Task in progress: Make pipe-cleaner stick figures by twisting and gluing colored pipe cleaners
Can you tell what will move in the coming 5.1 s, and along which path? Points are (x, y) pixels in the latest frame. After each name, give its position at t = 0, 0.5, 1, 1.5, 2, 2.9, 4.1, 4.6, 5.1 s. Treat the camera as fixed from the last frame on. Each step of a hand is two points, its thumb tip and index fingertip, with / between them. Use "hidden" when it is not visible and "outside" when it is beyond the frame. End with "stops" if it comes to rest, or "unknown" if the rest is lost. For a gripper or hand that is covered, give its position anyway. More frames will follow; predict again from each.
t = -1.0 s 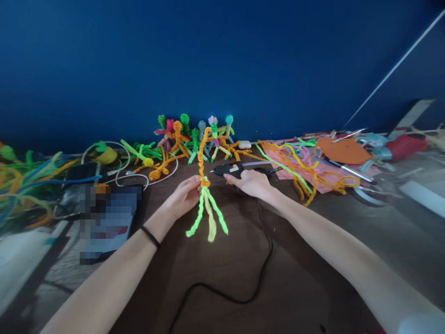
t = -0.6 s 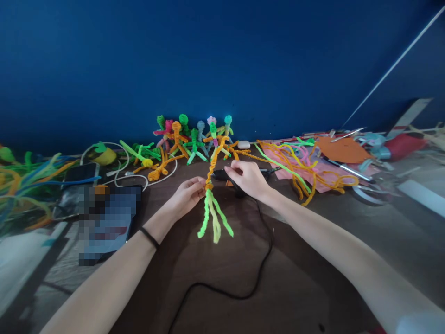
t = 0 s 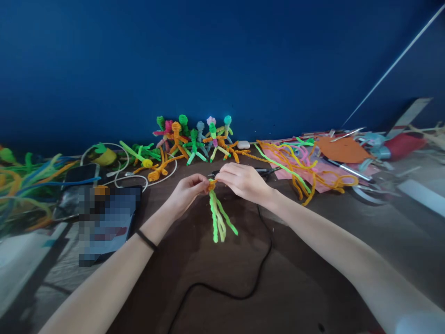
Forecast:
left hand: (212, 183)/(209, 186) (213, 184)/(209, 187) (211, 184)/(209, 186) (214, 187)/(213, 188) (213, 184)/(209, 181) (217, 181)/(212, 182) (206, 178)/(207, 177) (207, 177)/(205, 177) (207, 176)/(201, 177)
right hand: (221, 179)/(216, 182) (220, 182)/(220, 185) (220, 185)/(222, 187) (219, 186)/(219, 187) (221, 184)/(219, 183) (217, 179)/(222, 182) (227, 171)/(217, 165) (225, 173)/(222, 175) (227, 176)/(227, 184)

